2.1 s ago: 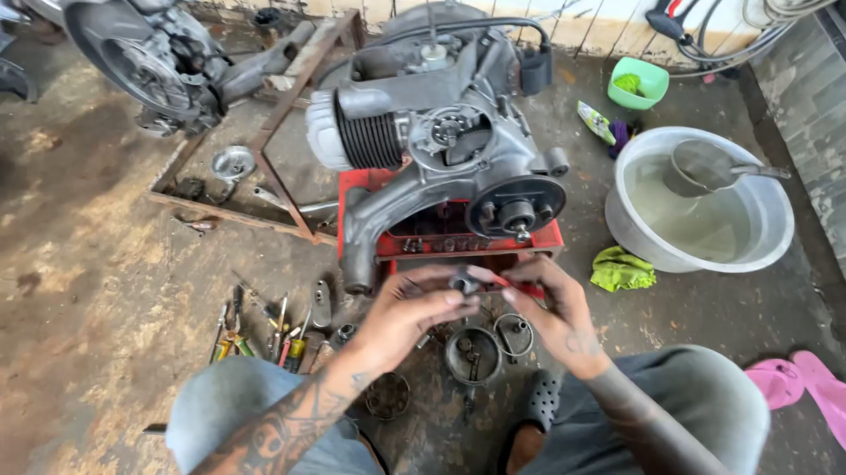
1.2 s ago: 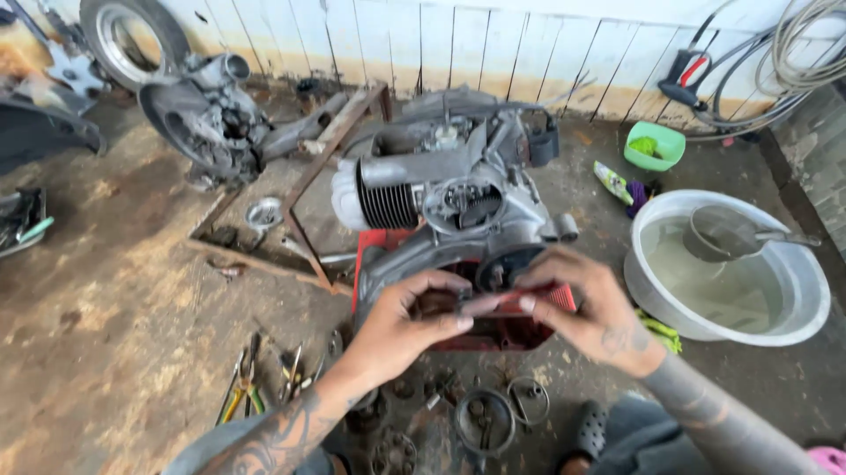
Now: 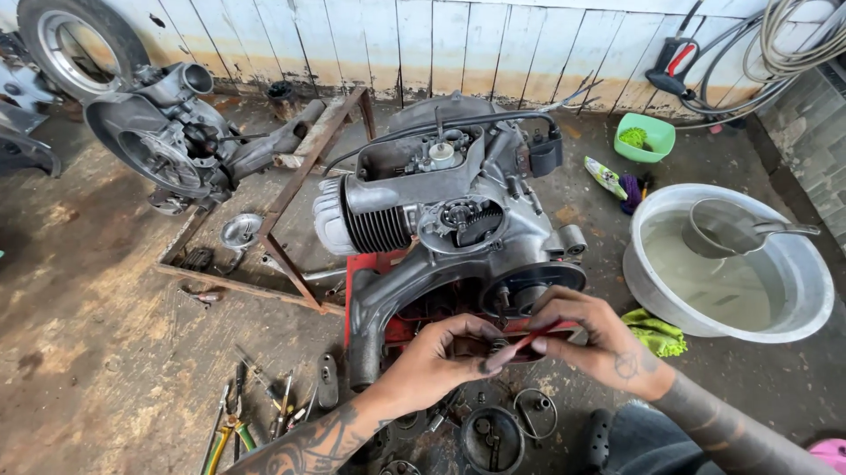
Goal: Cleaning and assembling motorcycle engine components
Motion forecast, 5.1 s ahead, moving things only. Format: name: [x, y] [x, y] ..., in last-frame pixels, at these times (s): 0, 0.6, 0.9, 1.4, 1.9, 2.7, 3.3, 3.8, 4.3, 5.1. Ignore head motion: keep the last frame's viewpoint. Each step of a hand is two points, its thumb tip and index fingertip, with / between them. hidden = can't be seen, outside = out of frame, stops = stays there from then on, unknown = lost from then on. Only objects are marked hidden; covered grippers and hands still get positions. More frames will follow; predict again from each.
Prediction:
red toothbrush: [539, 334] [533, 339] [530, 336] [542, 329] [553, 313] [549, 316] [559, 313] [543, 327] [537, 338] [536, 349]
small metal coil spring: [492, 350] [484, 354] [482, 349] [481, 348] [482, 349] [481, 357] [480, 354] [476, 360] [478, 372] [482, 368]
left hand: [500, 367]/[501, 346] [479, 377]/[488, 347] [479, 376]/[485, 344] [475, 367]/[472, 352] [472, 369]/[482, 348] [468, 373]/[483, 353] [469, 371]/[489, 342] [474, 383]/[474, 357] [483, 396]/[479, 380] [475, 380]/[487, 373]
right hand: [538, 346]/[528, 337] [534, 351]/[528, 343] [533, 346]/[527, 339] [540, 343]/[536, 334] [553, 324]/[550, 319] [550, 329]/[549, 319] [556, 328]/[553, 318] [548, 338]/[543, 327] [537, 353]/[535, 347] [541, 363]/[535, 354]

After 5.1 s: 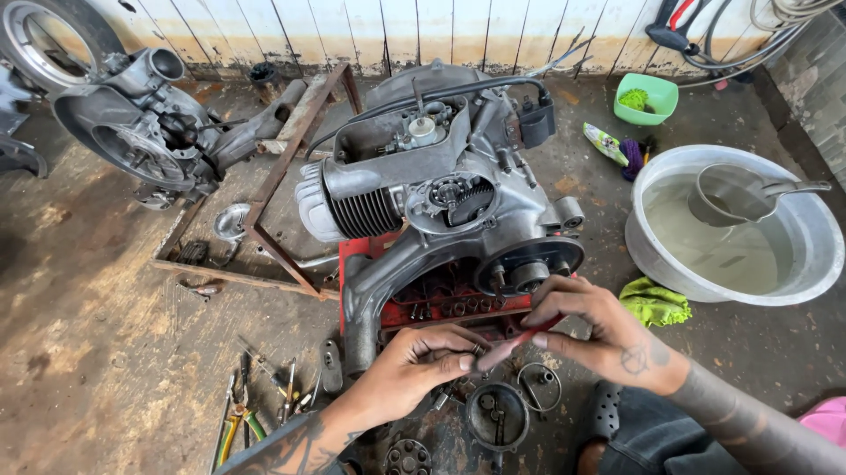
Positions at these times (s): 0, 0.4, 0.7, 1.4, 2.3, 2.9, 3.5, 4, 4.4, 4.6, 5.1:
red toothbrush: [534, 331] [544, 307] [545, 310] [540, 336] [539, 318] [542, 319] [542, 316] [542, 311] [543, 322] [543, 324] [544, 340]
small metal coil spring: [478, 354] [481, 354] [484, 362] [477, 356] [478, 347] [477, 344] stops
left hand: [471, 367]/[484, 358] [470, 369]/[477, 355] [477, 371]/[486, 365] [474, 368]/[477, 365] [461, 354]/[481, 337] [466, 358]/[481, 336] [472, 365]/[479, 327] [465, 354]/[482, 331] [480, 362]/[475, 336] [475, 363]/[474, 329] [457, 365]/[483, 351]
right hand: [539, 346]/[533, 337] [546, 319]/[547, 309] [548, 323]/[547, 312] [544, 348]/[541, 338] [546, 332]/[542, 321] [547, 329]/[544, 317] [544, 326]/[538, 320] [553, 321]/[544, 310] [565, 329]/[543, 313] [563, 333]/[547, 316] [564, 345]/[554, 340]

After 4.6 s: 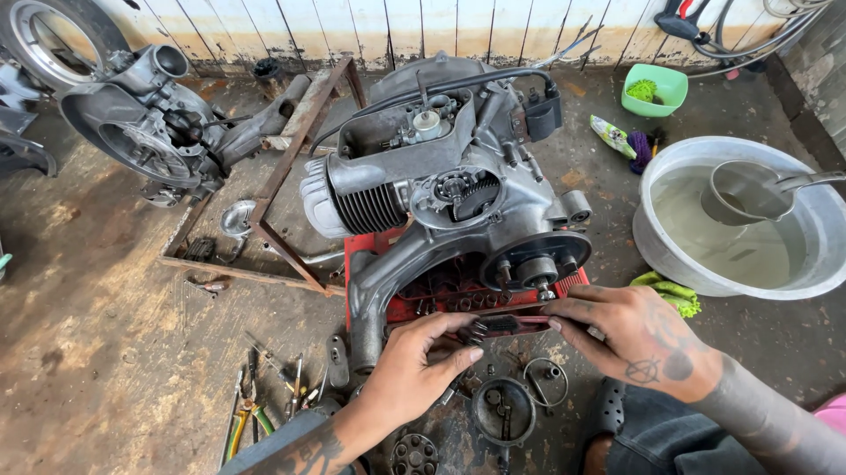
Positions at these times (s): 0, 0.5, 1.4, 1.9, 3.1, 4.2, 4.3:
red toothbrush: [545, 319] [546, 336] [541, 314] [543, 320] [541, 347] [546, 308] [536, 333]
left hand: [476, 359]/[475, 325] [458, 361]/[484, 347] [475, 365]/[478, 340] [454, 339]/[466, 330] [471, 354]/[474, 330] [473, 361]/[482, 333] [469, 360]/[482, 335]
right hand: [565, 328]/[548, 311] [566, 340]/[556, 335] [544, 322]/[530, 308] [542, 330]/[526, 323] [542, 359]/[530, 358] [531, 323]/[514, 312] [527, 343]/[510, 332]

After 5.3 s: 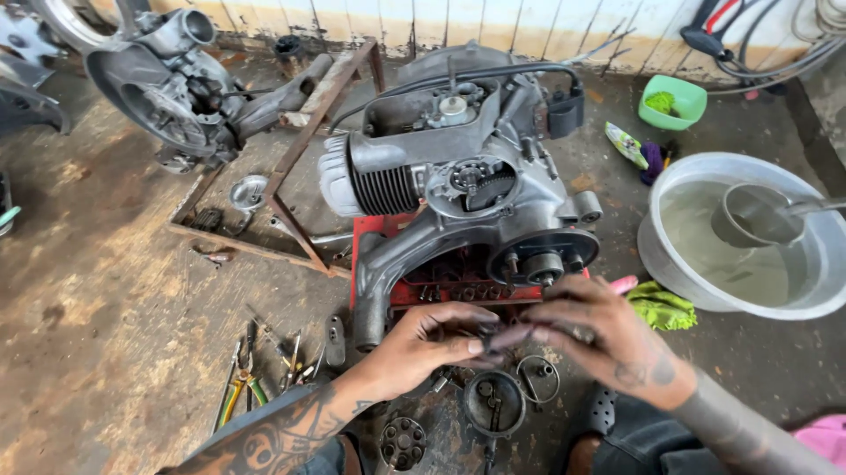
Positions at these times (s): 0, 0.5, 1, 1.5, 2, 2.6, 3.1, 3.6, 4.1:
red toothbrush: [562, 314] [572, 320] [576, 308] [574, 318] [568, 330] [567, 333] [583, 307] [581, 313] [575, 320]
left hand: [476, 350]/[493, 322] [480, 359]/[491, 321] [472, 351]/[483, 312] [477, 349]/[488, 331] [481, 346]/[499, 327] [475, 334]/[474, 324] [477, 338]/[485, 321] [485, 352]/[485, 341] [481, 358]/[496, 336]
right hand: [539, 338]/[523, 321] [544, 351]/[531, 325] [552, 332]/[539, 309] [546, 346]/[535, 323] [541, 359]/[528, 336] [536, 365]/[523, 342] [555, 337]/[540, 308] [552, 345]/[540, 319] [549, 351]/[534, 325]

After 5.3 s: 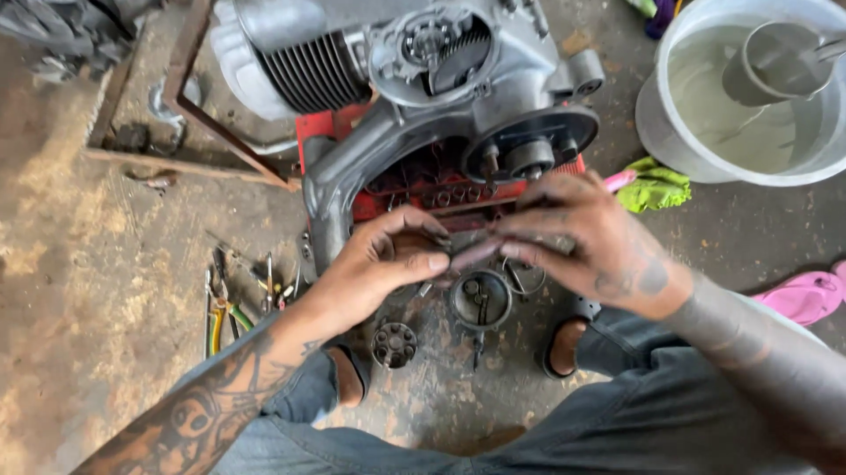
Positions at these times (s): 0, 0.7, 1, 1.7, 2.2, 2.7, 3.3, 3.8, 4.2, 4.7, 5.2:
red toothbrush: [542, 220] [540, 196] [545, 197] [538, 224] [626, 157] [649, 158] [668, 173] [688, 164] [679, 154] [705, 226] [720, 267]
small metal coil spring: [446, 247] [427, 237] [443, 251] [436, 250] [381, 228] hidden hidden hidden [361, 211] stops
left hand: [438, 268]/[446, 243] [426, 251]/[442, 220] [424, 251]/[436, 249] [433, 277]/[437, 245] [372, 231]/[381, 209] [360, 211]/[373, 202] [375, 195]/[375, 193] [370, 208]/[376, 184] [351, 233]/[341, 200] [344, 364]/[348, 353] [363, 379]/[374, 366]
right hand: [513, 256]/[499, 233] [512, 239]/[494, 216] [517, 237]/[507, 212] [507, 263]/[492, 237] [587, 184]/[575, 156] [607, 183]/[597, 152] [639, 192]/[631, 163] [647, 182]/[644, 154] [656, 165]/[648, 153] unknown

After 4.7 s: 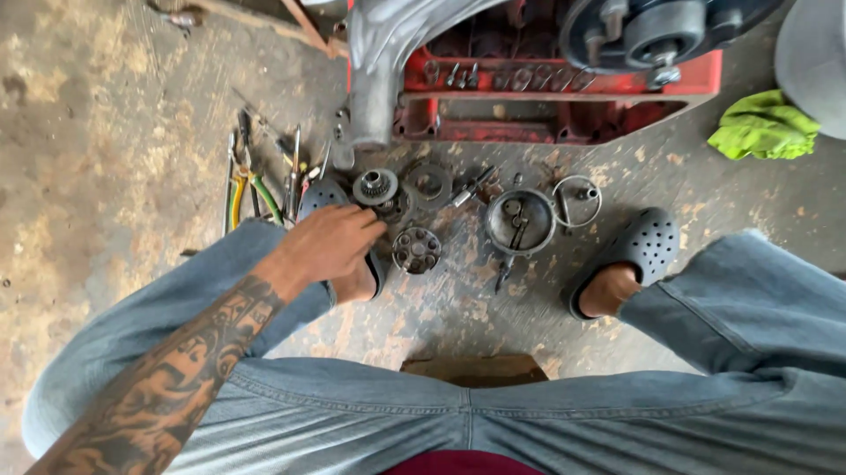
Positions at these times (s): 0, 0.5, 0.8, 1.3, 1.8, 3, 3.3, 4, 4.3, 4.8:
red toothbrush: outside [827, 223] [636, 267] [554, 280] [548, 277] [548, 277] [548, 277] hidden hidden hidden
round metal clutch basket with holes: [416, 249] [416, 249] [416, 249] [416, 249] [409, 244] [610, 152] [607, 185] [543, 241] [548, 280] [541, 295]
left hand: [370, 240]/[374, 231] [380, 265]/[393, 255] [385, 243]/[380, 247] [360, 226]/[359, 208] [346, 225]/[350, 215] [461, 84]/[495, 69] [483, 177]/[583, 124] [457, 227]/[544, 214] [473, 241]/[557, 242] [479, 243]/[551, 252]

